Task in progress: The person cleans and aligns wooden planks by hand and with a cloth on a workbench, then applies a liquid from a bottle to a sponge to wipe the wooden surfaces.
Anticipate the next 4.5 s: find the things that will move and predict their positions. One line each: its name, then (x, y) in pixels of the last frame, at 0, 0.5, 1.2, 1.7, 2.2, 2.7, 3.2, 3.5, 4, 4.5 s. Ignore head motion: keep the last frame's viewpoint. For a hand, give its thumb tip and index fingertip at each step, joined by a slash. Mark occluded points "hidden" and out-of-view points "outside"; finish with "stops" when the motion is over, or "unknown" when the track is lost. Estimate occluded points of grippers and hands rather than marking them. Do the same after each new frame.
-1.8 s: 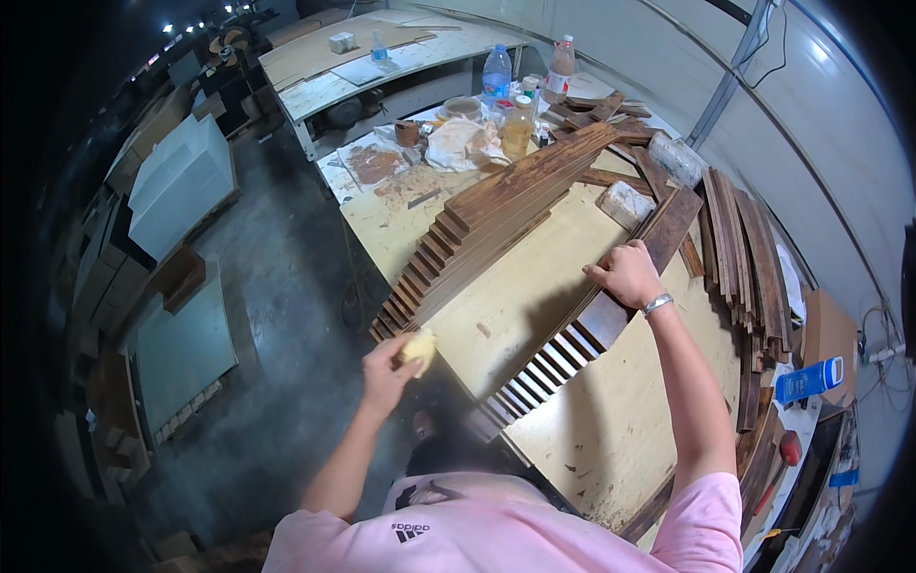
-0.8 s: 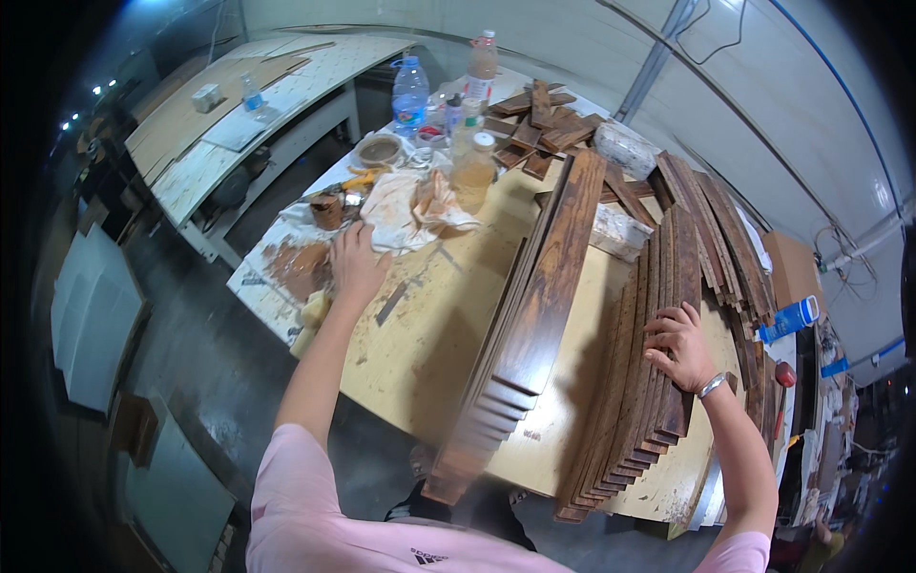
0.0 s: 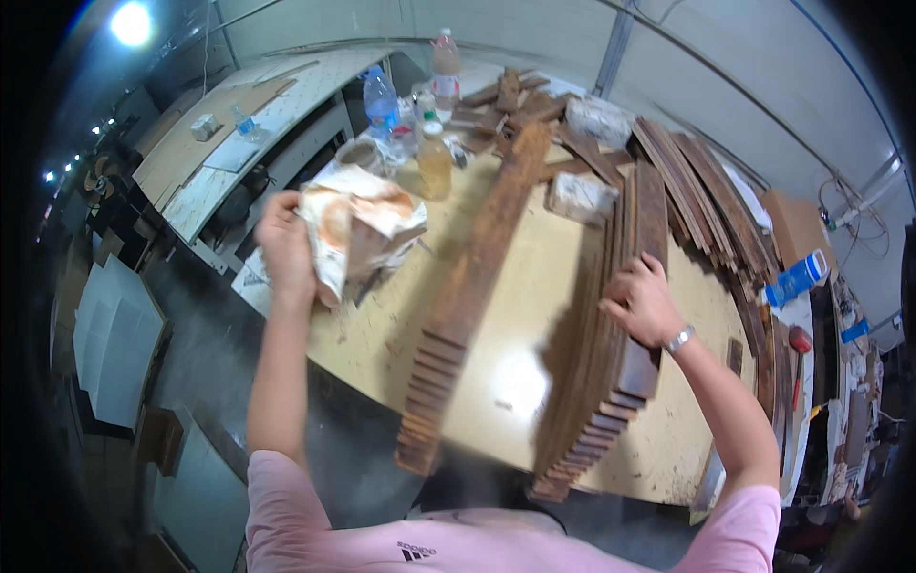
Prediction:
stained white cloth: (358, 226) (597, 412) (614, 438) (588, 470) (560, 481) (436, 516) (444, 344) (369, 472) (394, 497) (383, 462)
left hand: (306, 212)/(302, 197) (578, 328)/(568, 298) (597, 426)/(603, 395) (556, 465)/(572, 440) (536, 492)/(554, 481) (420, 523)/(425, 510) (441, 364)/(469, 351) (367, 471)/(376, 465) (390, 498)/(392, 490) (385, 459)/(386, 444)
right hand: (604, 305)/(614, 305) (585, 296)/(594, 292) (586, 294)/(594, 286) (585, 293)/(593, 285) (584, 287)/(595, 277) (566, 264)/(572, 254) (413, 267)/(432, 265) (414, 266)/(439, 262) (422, 258)/(438, 252) (428, 253)/(443, 249)

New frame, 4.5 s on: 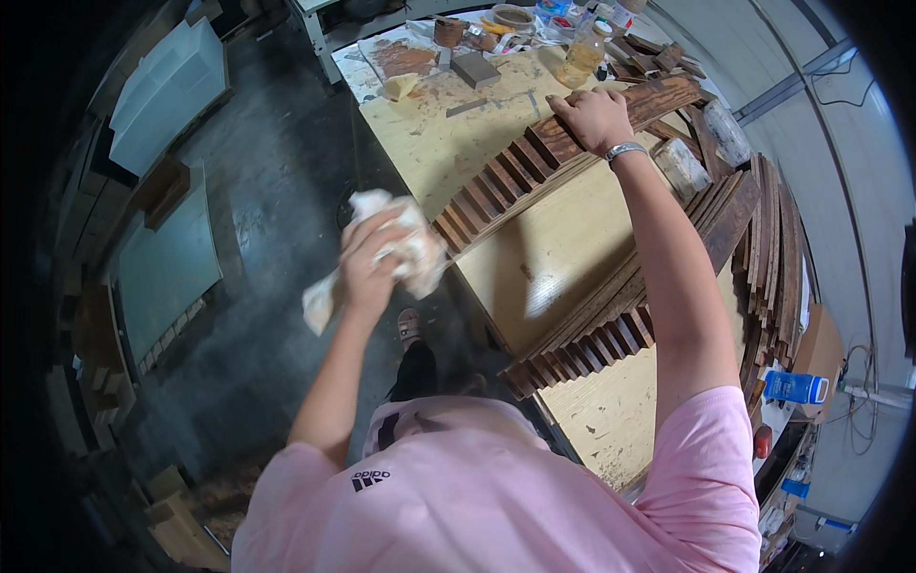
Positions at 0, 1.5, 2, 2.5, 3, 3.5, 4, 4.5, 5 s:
yellow sponge: (399, 86) (399, 86) (399, 86) (394, 92) (422, 205) (422, 232) (443, 294) (452, 296) (429, 259)
stained white cloth: (389, 251) (435, 141) stops
left hand: (390, 253)/(404, 236) (520, 83)/(523, 62) (374, 85)/(373, 81) (391, 99)/(391, 94) (417, 219)/(408, 198) (425, 249)/(411, 231) (437, 299)/(434, 284) (436, 308)/(438, 275) (416, 276)/(421, 243)
right hand: (555, 103)/(563, 113) (558, 128)/(570, 141) (561, 126)/(572, 139) (562, 114)/(569, 123) (549, 104)/(565, 124) (545, 108)/(564, 113) stops

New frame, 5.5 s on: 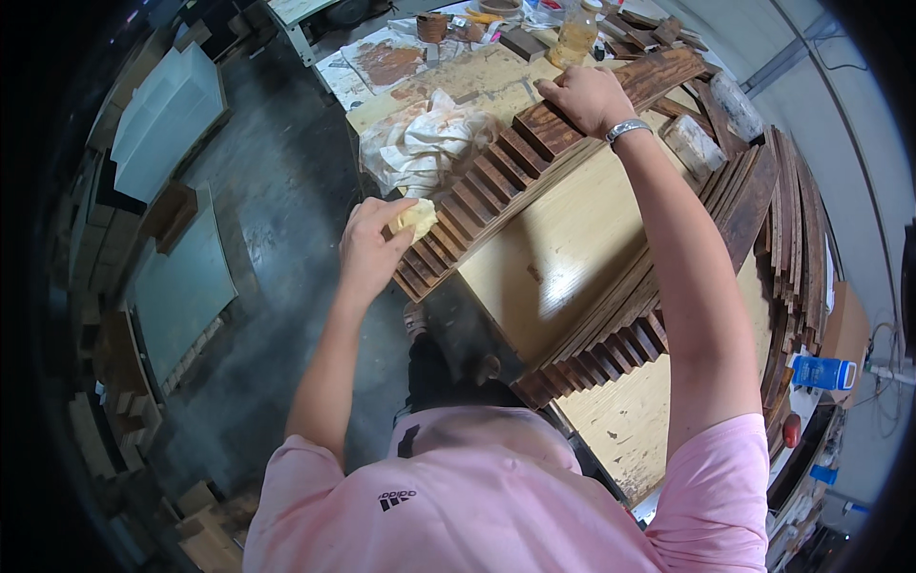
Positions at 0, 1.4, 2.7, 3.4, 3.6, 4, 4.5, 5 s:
yellow sponge: (415, 219) (448, 161) (387, 74) stops
stained white cloth: (426, 143) (426, 143) (455, 111) (473, 195) (390, 252) (438, 137) (439, 128) (439, 128)
stack of orange-brown wooden planks: (554, 136) (554, 136) (554, 136) (554, 136) (554, 136) (554, 136) (578, 133) (637, 205)
left hand: (408, 230)/(412, 204) (444, 175)/(450, 150) (435, 105)/(454, 79) (467, 208)/(491, 210) (385, 284)/(388, 291) (436, 119)/(454, 91) (503, 175)/(511, 191) (551, 219)/(563, 241)
right hand: (541, 88)/(565, 99) (549, 93)/(570, 113) (550, 100)/(575, 123) (546, 94)/(569, 113) (545, 94)/(570, 112) (572, 60)/(589, 56) (517, 227)/(507, 220) (551, 289)/(544, 280)

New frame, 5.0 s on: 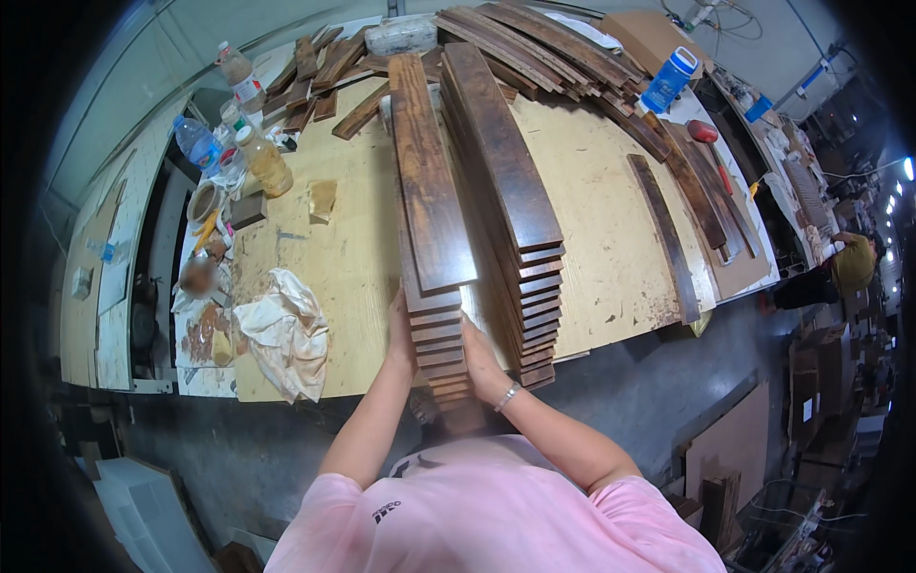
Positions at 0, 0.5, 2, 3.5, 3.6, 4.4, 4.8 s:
stack of orange-brown wooden planks: (429, 208) (448, 196) (468, 182) (506, 193) (505, 192) (490, 272) (473, 291)
stack of dark brown wooden planks: (504, 193) (504, 193) (504, 193) (539, 160) (539, 159) (550, 244) (522, 267)
tan sandpaper scrap: (322, 201) (322, 201) (213, 183) (184, 253) (184, 253) hidden hidden
left hand: (404, 287)/(427, 285) (421, 285)/(448, 286) (318, 144)/(315, 131) (481, 85)/(492, 102) (482, 86)/(492, 104) unknown
right hand: (461, 318)/(452, 314) (587, 296)/(578, 278) (602, 351)/(588, 354) (606, 296)/(585, 305) (606, 295)/(585, 304) (630, 366)/(606, 363) (609, 398)/(586, 392)

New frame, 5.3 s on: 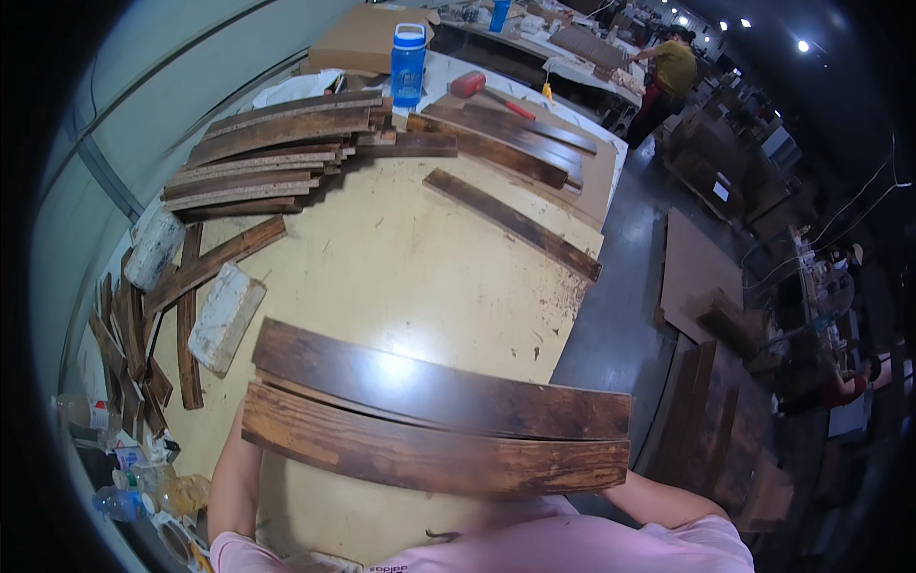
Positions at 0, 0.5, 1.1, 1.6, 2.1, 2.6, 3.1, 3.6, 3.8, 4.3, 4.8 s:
stack of orange-brown wooden planks: (429, 458) (427, 463) (449, 487) (462, 510) (476, 517) (498, 505) (498, 464) (387, 459) (384, 479) (388, 500) (404, 467)
stack of dark brown wooden planks: (441, 394) (434, 403) (450, 428) (461, 456) (466, 461) (466, 452) (434, 466) (355, 506) (348, 521) (357, 547) (384, 526)
right hand: (573, 418)/(550, 425) (562, 427)/(541, 434) (569, 422)/(548, 430) (583, 421)/(563, 430) (590, 412)/(571, 421) (570, 356)/(560, 368) (418, 319)/(416, 311) (265, 399)/(261, 379) (228, 375)/(231, 354) (428, 454)/(403, 444) (420, 431)/(406, 458)

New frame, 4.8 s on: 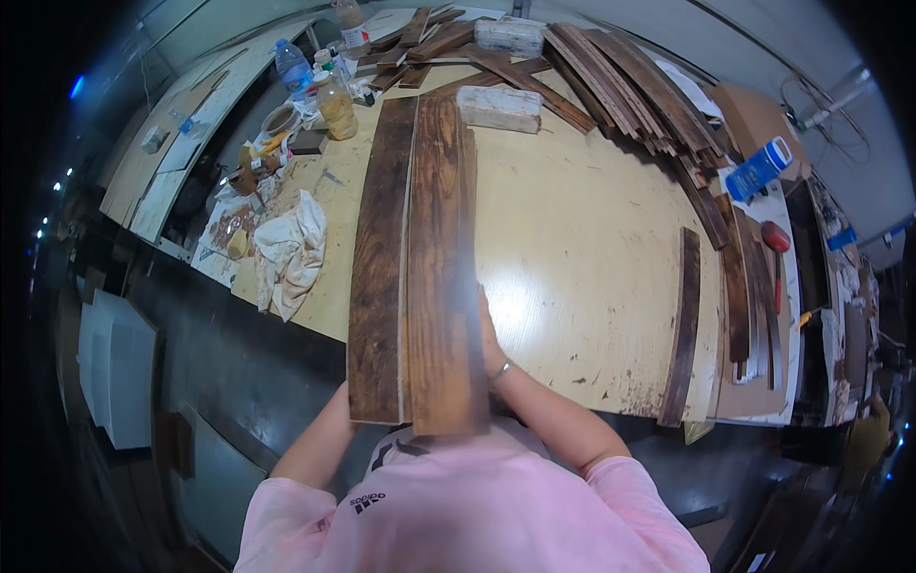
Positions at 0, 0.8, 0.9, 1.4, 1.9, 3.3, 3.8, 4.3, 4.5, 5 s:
stack of dark brown wooden planks: (379, 258) (420, 259) (417, 259) (388, 249) (406, 253) (348, 253) (330, 256) (327, 252) (328, 253) (334, 248)
left hand: (396, 311)/(425, 315) (387, 314)/(400, 307) (385, 303)/(399, 297) (392, 232)/(408, 235) (387, 244)/(406, 253) (299, 242)/(342, 242) (285, 343)/(305, 331) (287, 333)/(303, 306) (292, 338)/(305, 310) (302, 356)/(313, 331)
right hand: (478, 281)/(445, 282) (424, 406)/(426, 392) (420, 406)/(422, 391) (377, 400)/(370, 381) (429, 292)/(413, 293) (358, 269)/(397, 246) (310, 367)/(338, 323) (313, 352)/(332, 305) (313, 356)/(324, 311) (320, 360)/(349, 318)

